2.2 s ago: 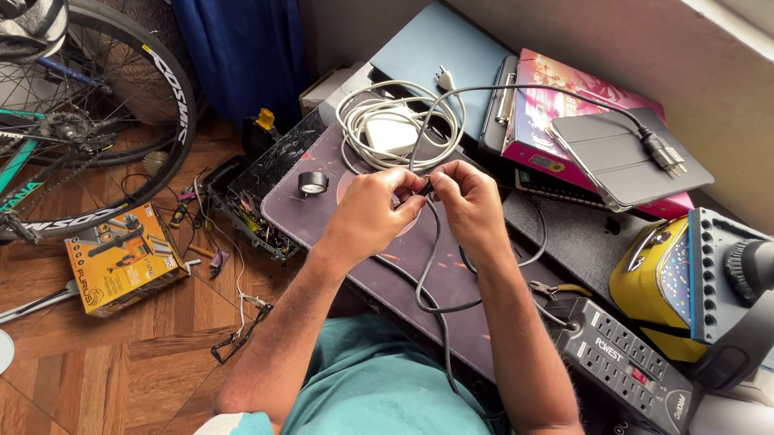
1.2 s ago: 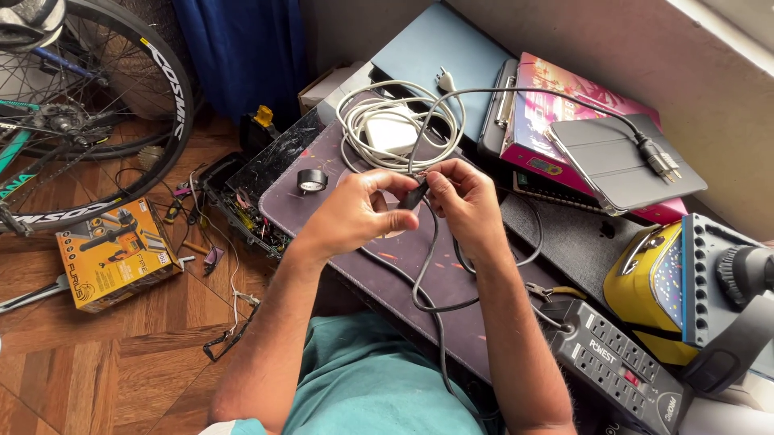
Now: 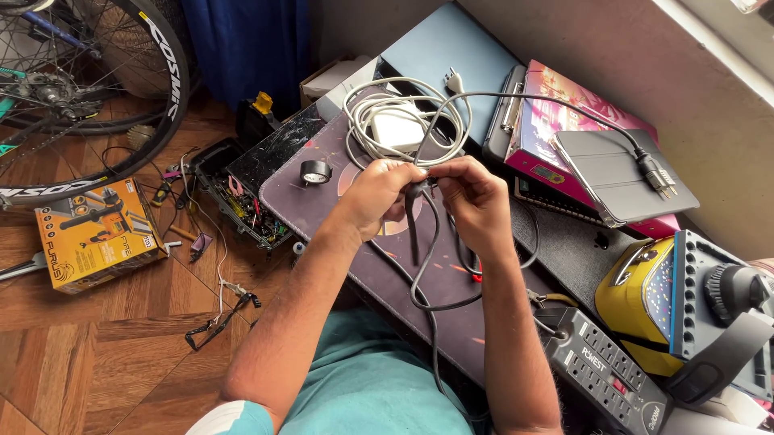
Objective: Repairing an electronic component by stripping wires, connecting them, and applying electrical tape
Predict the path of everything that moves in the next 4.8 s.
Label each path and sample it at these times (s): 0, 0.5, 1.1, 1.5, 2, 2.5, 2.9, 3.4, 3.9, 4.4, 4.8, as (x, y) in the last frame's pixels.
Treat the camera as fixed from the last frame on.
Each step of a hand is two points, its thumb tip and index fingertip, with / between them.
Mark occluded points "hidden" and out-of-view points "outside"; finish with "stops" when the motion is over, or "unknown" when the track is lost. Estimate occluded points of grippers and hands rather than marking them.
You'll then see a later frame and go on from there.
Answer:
black spliced power cord: (429, 185) (425, 179) (426, 182) (431, 194) (429, 202) (436, 202) (429, 195) (431, 193) (433, 195) (425, 195) (421, 202)
strip of black electrical tape: (411, 217) (375, 208) (441, 186) (432, 175) (423, 190) (429, 193) (409, 201) (426, 187) (419, 212) (422, 195) (413, 226)
left hand: (427, 172)/(424, 185) (425, 169)/(412, 181) (458, 237)/(442, 155) (426, 170)/(435, 155) (415, 177)/(420, 176) (424, 200)/(414, 197) (422, 197)/(419, 195) (414, 198)/(411, 189) (415, 203)/(419, 190) (423, 197)/(411, 194) (417, 202)/(418, 190)
right hand: (439, 179)/(433, 174) (429, 183)/(429, 172) (450, 177)/(444, 174) (440, 178)/(441, 176) (433, 194)/(445, 186) (438, 193)/(443, 186) (439, 193)/(430, 183) (439, 188)/(439, 177) (426, 208)/(424, 160) (421, 208)/(417, 181) (417, 220)/(415, 191)

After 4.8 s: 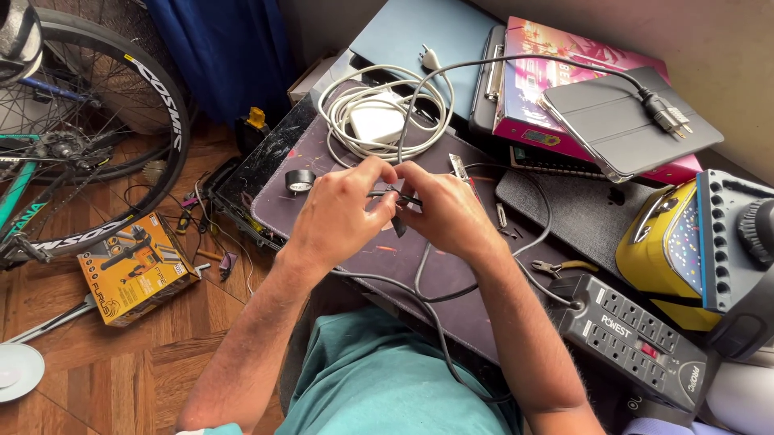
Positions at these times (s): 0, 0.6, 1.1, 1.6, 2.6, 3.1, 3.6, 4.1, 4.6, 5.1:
black spliced power cord: (402, 195) (384, 184) (387, 171) (390, 166) (394, 176) (402, 170) (416, 169) (423, 174) (416, 176) (419, 179)
strip of black electrical tape: (398, 221) (390, 213) (385, 214) (389, 170) (380, 209) (395, 202) (410, 192) (419, 189) (386, 206) (416, 180)
left hand: (394, 197)/(395, 184) (370, 179)/(363, 174) (380, 171)/(381, 168) (385, 173)/(378, 167) (389, 176)/(388, 180) (392, 168)/(395, 165) (398, 168)/(402, 164) (411, 173)/(416, 175) (412, 178)/(416, 176) (412, 180)/(423, 177)
right hand: (403, 213)/(396, 184) (391, 205)/(382, 152) (400, 227)/(394, 155) (401, 174)/(393, 167) (402, 184)/(401, 169) (404, 175)/(422, 169) (420, 184)/(419, 179) (422, 180)/(418, 179) (414, 182)/(423, 179) (416, 186)/(421, 176)

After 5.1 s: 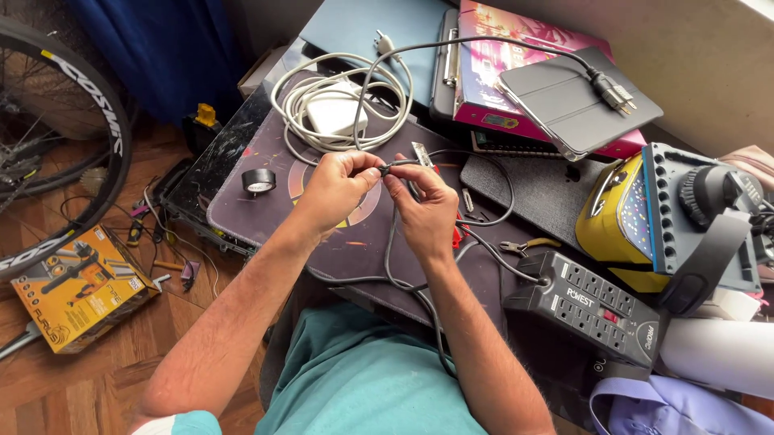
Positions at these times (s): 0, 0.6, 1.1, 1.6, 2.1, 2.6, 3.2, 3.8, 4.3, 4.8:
black spliced power cord: (385, 170) (389, 182) (386, 185) (385, 186) (385, 184) (389, 184) (398, 179) (400, 174) stops
strip of black electrical tape: (382, 172) (387, 182) (385, 185) (384, 186) (385, 185) (389, 184) (400, 181) (401, 176) stops
left hand: (378, 171)/(389, 167) (378, 182)/(380, 183) (378, 185)/(382, 190) (373, 185)/(378, 181) (374, 186)/(383, 186) (378, 183)/(390, 178) (386, 180)/(397, 172) (391, 178)/(403, 171) (394, 173)/(403, 163) (397, 169)/(402, 158)
right hand: (383, 177)/(387, 167) (400, 191)/(395, 185) (391, 194)/(389, 187) (424, 175)/(430, 194) (389, 194)/(398, 175) (421, 201)/(418, 181) (400, 192)/(402, 180) (409, 181)/(417, 177) (401, 184)/(418, 181) (411, 186)/(419, 176)

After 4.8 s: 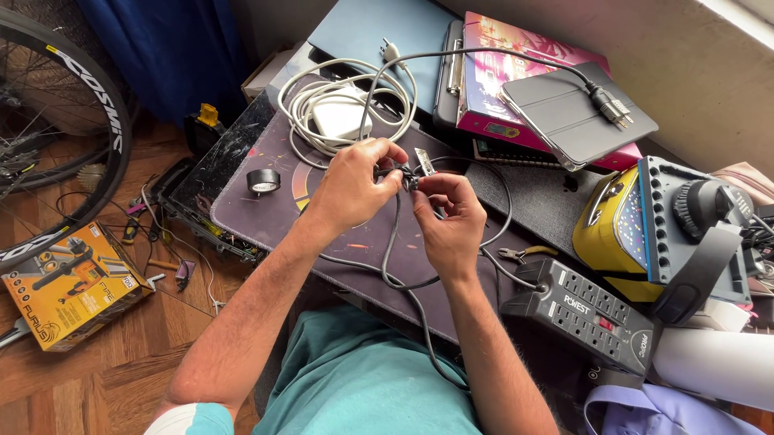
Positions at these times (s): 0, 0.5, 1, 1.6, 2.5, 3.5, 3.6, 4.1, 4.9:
black spliced power cord: (408, 176) (409, 172) (424, 174) (425, 174) (408, 178) (392, 193) (390, 197) (392, 207) (384, 170)
strip of black electrical tape: (410, 180) (411, 174) (430, 180) (428, 180) (410, 196) (389, 206) (388, 210) (392, 212) (379, 188)
left hand: (401, 175)/(406, 164) (402, 178)/(406, 160) (412, 176)/(422, 159) (412, 172)/(422, 158) (400, 170)/(417, 165) (381, 184)/(380, 192) (380, 190)/(375, 197) (379, 197)/(375, 205) (368, 189)/(368, 190)
right hand: (414, 191)/(422, 182) (417, 180)/(435, 162) (441, 189)/(455, 174) (428, 198)/(445, 166) (417, 200)/(407, 190) (394, 194)/(389, 194) (393, 197)/(387, 199) (393, 203)/(392, 204) (381, 195)/(379, 192)

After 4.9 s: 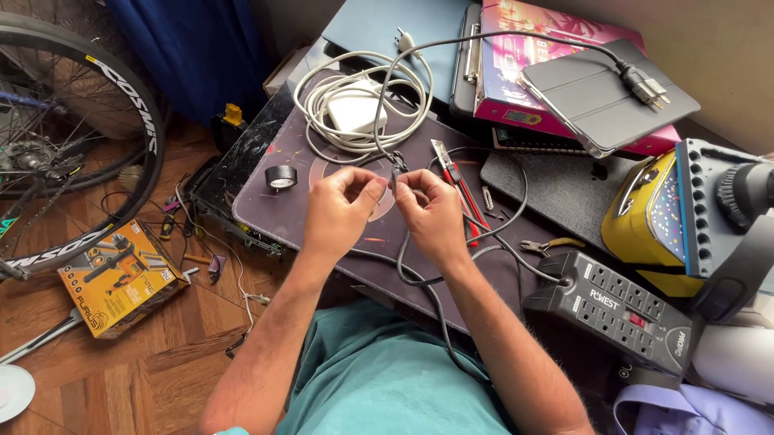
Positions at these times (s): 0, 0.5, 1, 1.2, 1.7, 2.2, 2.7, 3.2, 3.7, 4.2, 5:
black spliced power cord: (398, 162) (392, 164) (378, 173) (376, 175) (377, 180) (379, 185) (382, 186) (382, 185) (382, 185) (384, 182) (385, 179)
strip of black electrical tape: (393, 180) (389, 179) (376, 191) (375, 191) (377, 195) (377, 199) (382, 203) (381, 204) (381, 203) (381, 198) (383, 194)
left hand: (382, 181)/(382, 183) (390, 193)/(388, 182) (361, 213)/(363, 189) (360, 215)/(360, 208) (357, 209)/(357, 214) (375, 194)/(374, 200) (374, 198)/(374, 202) (374, 195)/(375, 199) (374, 197)/(375, 205) (377, 181)/(374, 205) (376, 204)/(379, 209)
right hand: (396, 187)/(393, 184) (405, 195)/(397, 187) (375, 202)/(371, 203) (368, 205)/(368, 203) (376, 210)/(372, 215) (371, 216)/(369, 216) (393, 200)/(383, 208) (386, 200)/(382, 205) (385, 203)/(383, 205) (384, 200)/(381, 203) (388, 199)/(387, 200)

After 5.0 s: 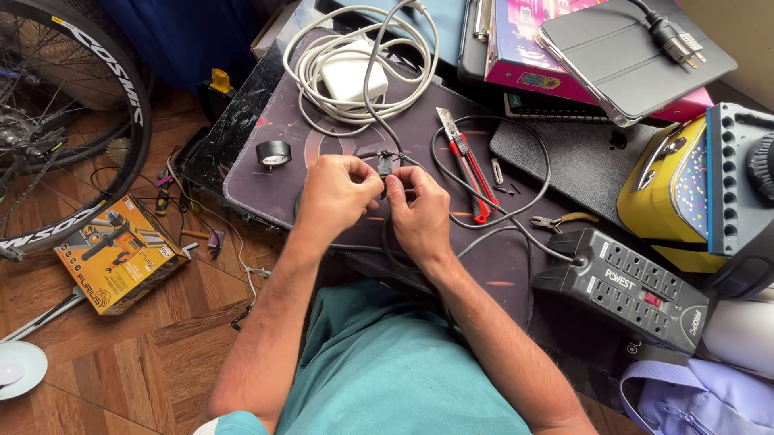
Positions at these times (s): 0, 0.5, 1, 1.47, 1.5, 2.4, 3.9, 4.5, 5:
strip of black electrical tape: (385, 172) (388, 166) (395, 174) (391, 169) (391, 169) (392, 176) (392, 176) (395, 174) (391, 200)
left hand: (377, 183)/(381, 187) (380, 172)/(379, 183) (390, 178)/(391, 179) (383, 176)/(385, 178) (383, 175)/(384, 178) (388, 170)/(381, 195) (382, 186)/(382, 195) (397, 189)/(392, 188) (391, 194)/(393, 211)
right hand: (390, 177)/(390, 178) (392, 172)/(389, 175) (402, 182)/(392, 186) (395, 187)/(391, 186) (395, 187)/(390, 187) (395, 179)/(395, 187) (387, 190)/(385, 195) (394, 187)/(394, 195) (403, 190)/(399, 165)

